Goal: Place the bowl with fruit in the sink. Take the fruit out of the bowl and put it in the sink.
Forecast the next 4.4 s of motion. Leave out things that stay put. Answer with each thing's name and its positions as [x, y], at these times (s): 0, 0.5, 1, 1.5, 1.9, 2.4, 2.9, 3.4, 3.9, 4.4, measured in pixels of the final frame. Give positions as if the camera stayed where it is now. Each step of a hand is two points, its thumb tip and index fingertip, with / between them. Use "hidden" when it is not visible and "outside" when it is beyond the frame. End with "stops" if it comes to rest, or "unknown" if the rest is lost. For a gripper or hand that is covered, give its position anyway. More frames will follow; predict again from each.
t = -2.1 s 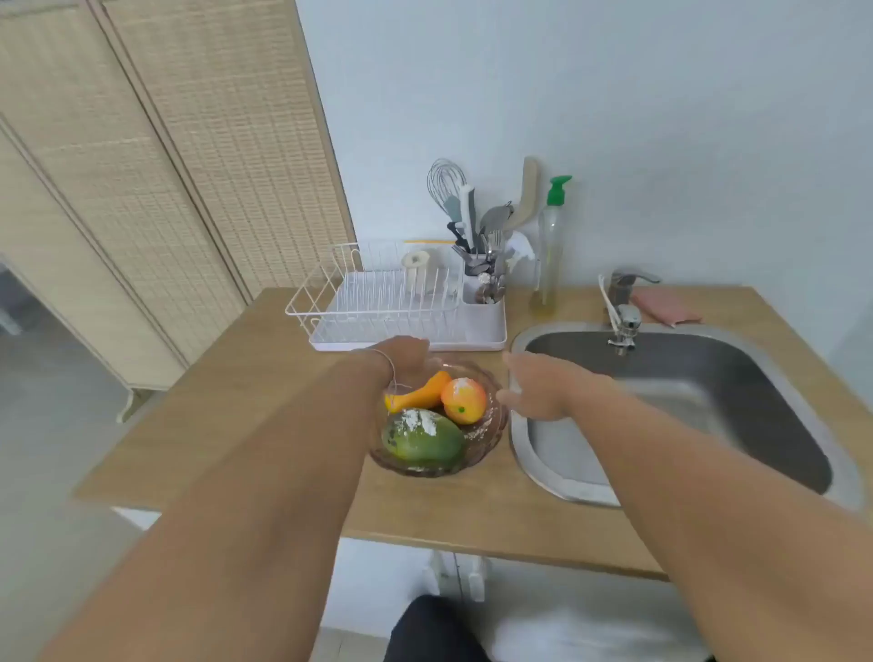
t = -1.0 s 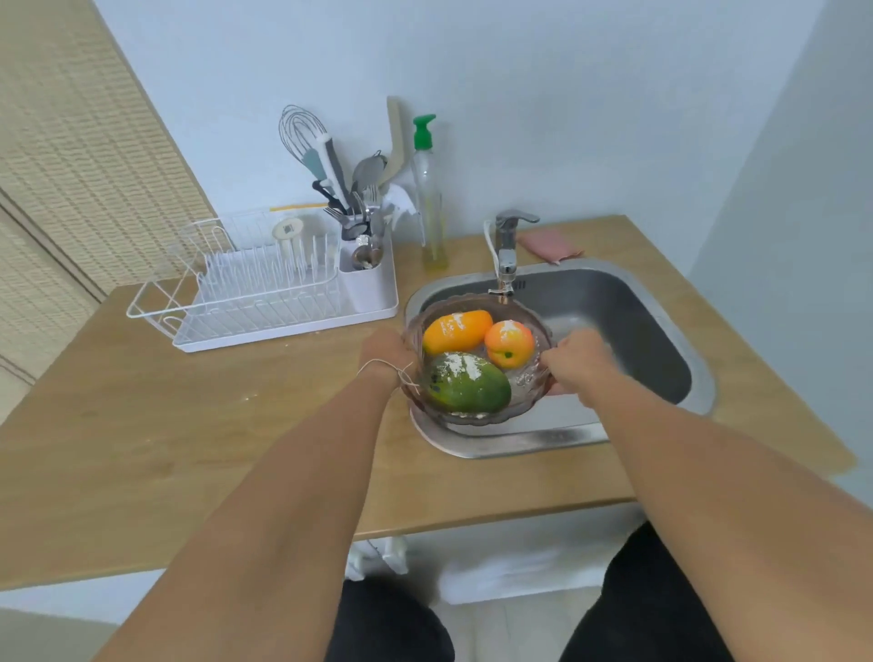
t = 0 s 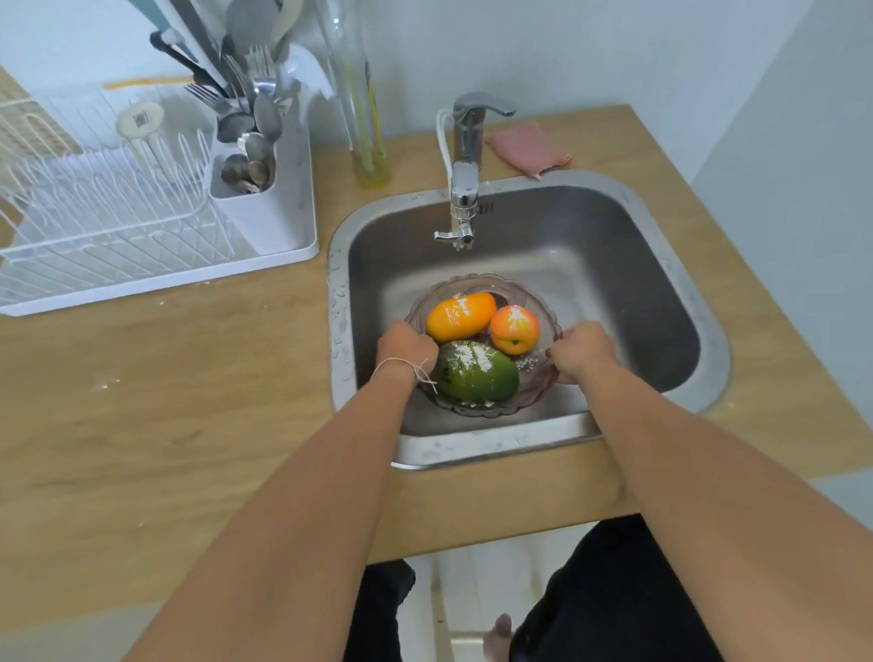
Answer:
green mango: [476, 373] [483, 374] [483, 374] [483, 374] [475, 370] [546, 285] [586, 298] [580, 337] stops
red-orange peach: [514, 329] [511, 322] [568, 274] [559, 274] stops
yellow-orange mango: [461, 315] [464, 305] [464, 305] [464, 305] [464, 305] [464, 305] [464, 305] [464, 305] [483, 324] [588, 255]
left hand: [422, 344]/[415, 343] [458, 328]/[431, 300] [458, 326]/[442, 313] [457, 323]/[437, 306] [453, 323]/[439, 317] [456, 326]/[445, 321] [463, 341]/[447, 328] [454, 344]/[437, 336] [464, 355]/[447, 326] [465, 354]/[452, 324]
right hand: [551, 353]/[552, 357] [493, 327]/[528, 311] [553, 288]/[588, 265] [485, 323]/[508, 285] [470, 404]/[474, 351] [523, 319]/[565, 282] [558, 322]/[621, 311] [557, 343]/[608, 337] [504, 362]/[495, 306] [569, 286]/[624, 259]

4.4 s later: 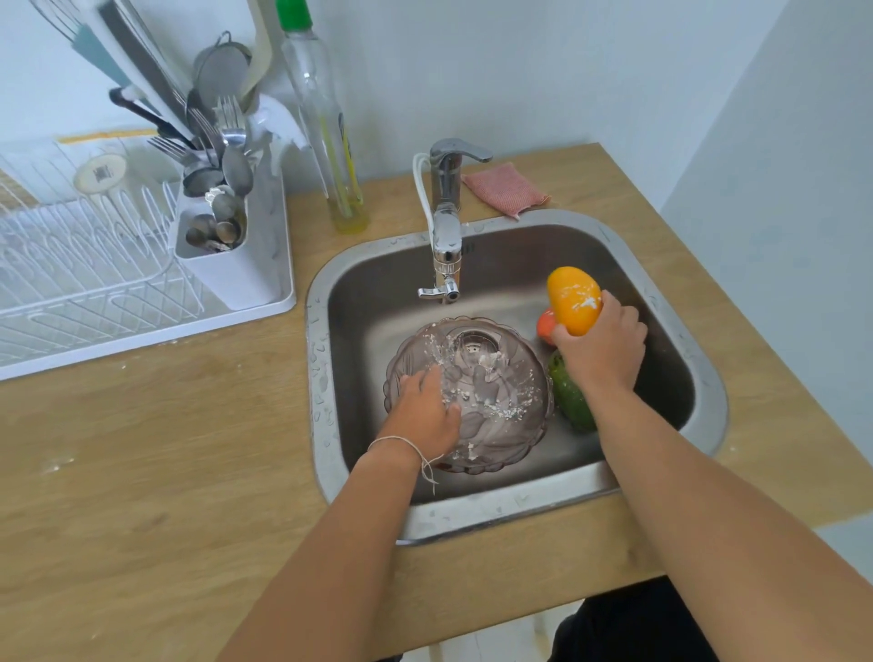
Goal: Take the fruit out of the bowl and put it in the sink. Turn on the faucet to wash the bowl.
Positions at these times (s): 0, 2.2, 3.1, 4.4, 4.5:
pink-tinted glass bowl: [469, 394] [466, 402] [466, 402] [444, 409] [445, 410]
yellow-orange mango: [576, 300] [475, 306] stops
left hand: [454, 402]/[439, 370] [456, 269]/[445, 226] [420, 271]/[439, 254] [443, 449]/[425, 399] [446, 454]/[429, 406]
right hand: [555, 325]/[608, 296] [489, 154]/[491, 156] [474, 285]/[464, 287] [459, 446]/[452, 377] [459, 448]/[455, 374]

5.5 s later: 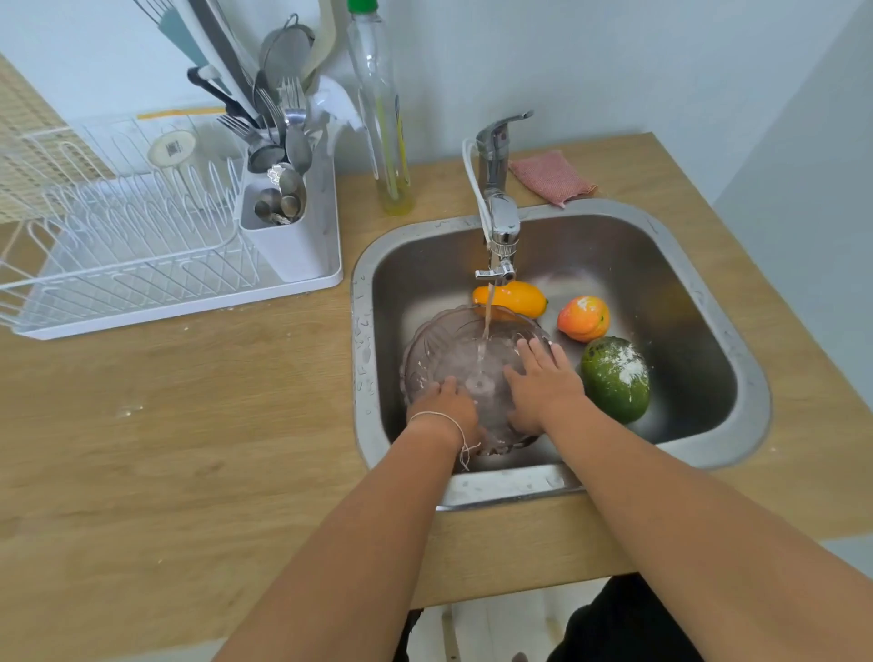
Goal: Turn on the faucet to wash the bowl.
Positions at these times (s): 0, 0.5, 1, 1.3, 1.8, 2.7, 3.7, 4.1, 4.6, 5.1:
left hand: [480, 424]/[458, 390] [495, 419]/[468, 389] [464, 400]/[453, 371] [494, 436]/[468, 397] [485, 429]/[459, 381] [483, 422]/[470, 396] [480, 417]/[460, 385] [455, 410]/[439, 372] [461, 411]/[451, 370] [459, 412]/[453, 367]
right hand: [512, 409]/[508, 362] [496, 412]/[501, 369] [502, 423]/[507, 369] [514, 386]/[519, 375] [508, 387]/[502, 367] [512, 391]/[512, 377] [506, 381]/[511, 367] [497, 406]/[500, 395] [486, 427]/[500, 407] [505, 433]/[501, 377]

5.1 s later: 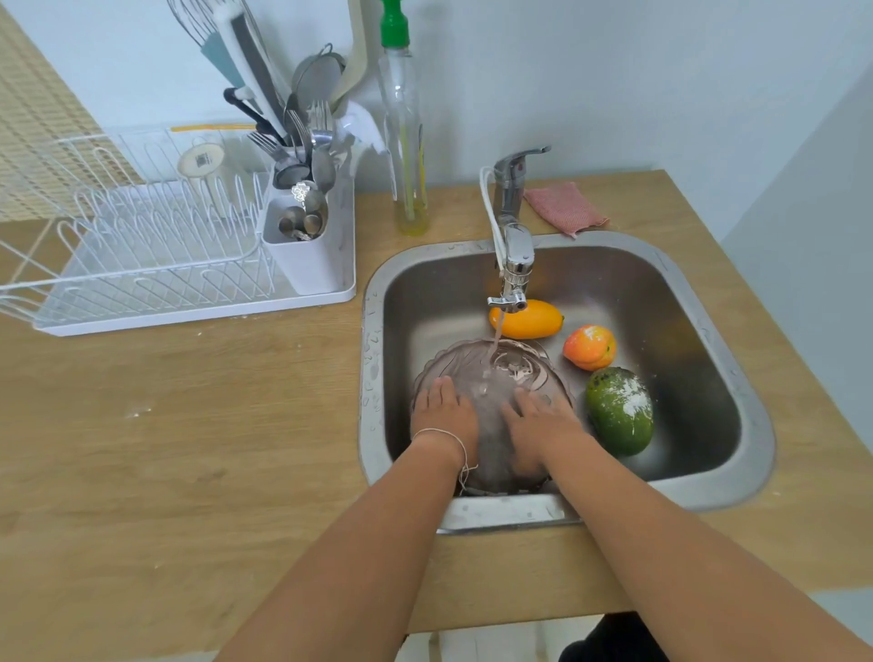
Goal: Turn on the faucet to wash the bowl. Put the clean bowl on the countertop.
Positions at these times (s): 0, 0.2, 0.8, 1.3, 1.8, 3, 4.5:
pink-tinted glass bowl: [492, 416] [490, 416] [510, 408] [579, 374] [517, 350] [506, 349] [220, 406]
left hand: [462, 434]/[458, 387] [451, 414]/[439, 369] [440, 367]/[432, 364] [516, 369]/[504, 390] [437, 342]/[452, 328] [428, 346]/[429, 336] [129, 398]/[114, 394]
right hand: [507, 458]/[506, 401] [503, 411]/[506, 400] [572, 413]/[565, 418] [648, 296]/[647, 313] [604, 337]/[585, 349] [586, 359]/[578, 361] [325, 394]/[341, 365]

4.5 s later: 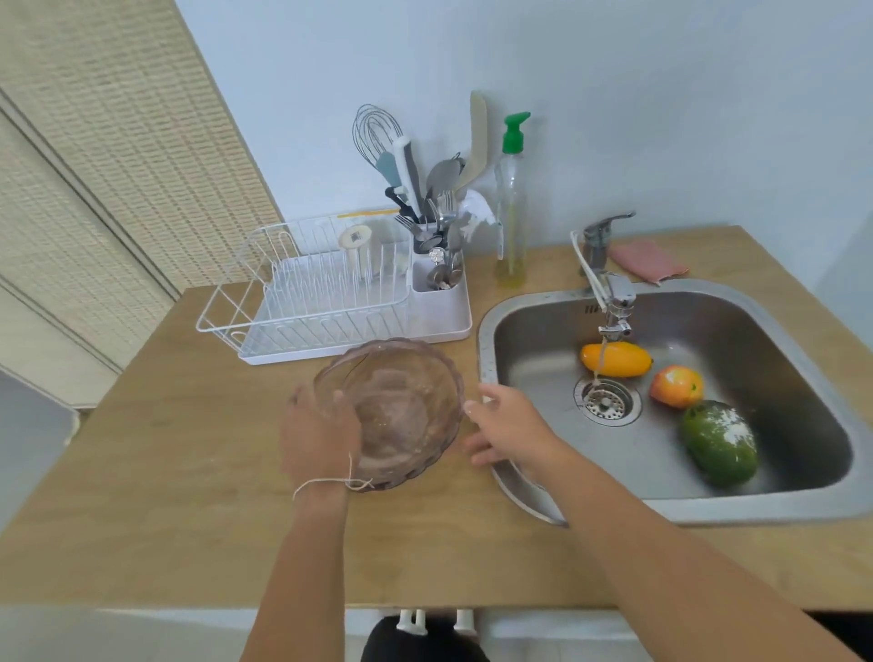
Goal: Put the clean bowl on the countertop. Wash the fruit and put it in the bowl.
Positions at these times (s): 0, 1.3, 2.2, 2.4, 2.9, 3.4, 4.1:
green mango: [719, 442] [628, 397] [615, 396] [609, 387] [606, 387] [615, 394] [613, 397]
left hand: [338, 397]/[322, 396] [611, 395]/[621, 390] [598, 379]/[618, 377] [600, 380]/[610, 374] [601, 373]/[617, 387] [593, 368]/[635, 407] [630, 404]/[597, 380]
right hand: [468, 404]/[474, 386] [607, 407]/[644, 375] [650, 366]/[641, 362] [604, 382]/[622, 362] [617, 375]/[627, 351] [645, 363]/[636, 357] [633, 372]/[636, 363]

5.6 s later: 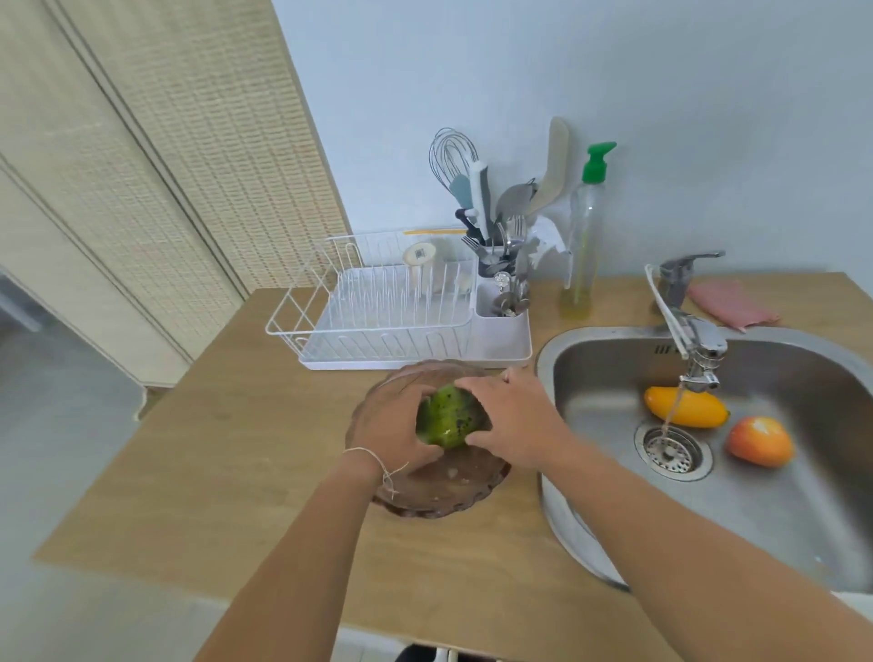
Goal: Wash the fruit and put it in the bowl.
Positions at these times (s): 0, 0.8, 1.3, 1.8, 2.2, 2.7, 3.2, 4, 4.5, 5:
red-orange peach: [760, 441] [760, 441] [756, 441] [668, 430] [693, 448] [673, 433] [678, 439] [682, 435] [665, 440] [660, 449]
left hand: [448, 453]/[437, 393] [682, 474]/[658, 445] [685, 473]/[681, 450] [666, 417]/[655, 415] [702, 461]/[677, 416] [651, 414]/[673, 450] [647, 413]/[665, 445] [692, 445]/[666, 424] [641, 415]/[643, 420] [666, 431]/[627, 414]
right hand: [463, 434]/[457, 377] [763, 470]/[765, 462] [743, 460]/[776, 420] [672, 438]/[683, 410] [706, 432]/[706, 425] [698, 424]/[686, 410] [683, 426]/[682, 406] [696, 419]/[689, 404] [687, 428]/[676, 408] [689, 431]/[663, 446]

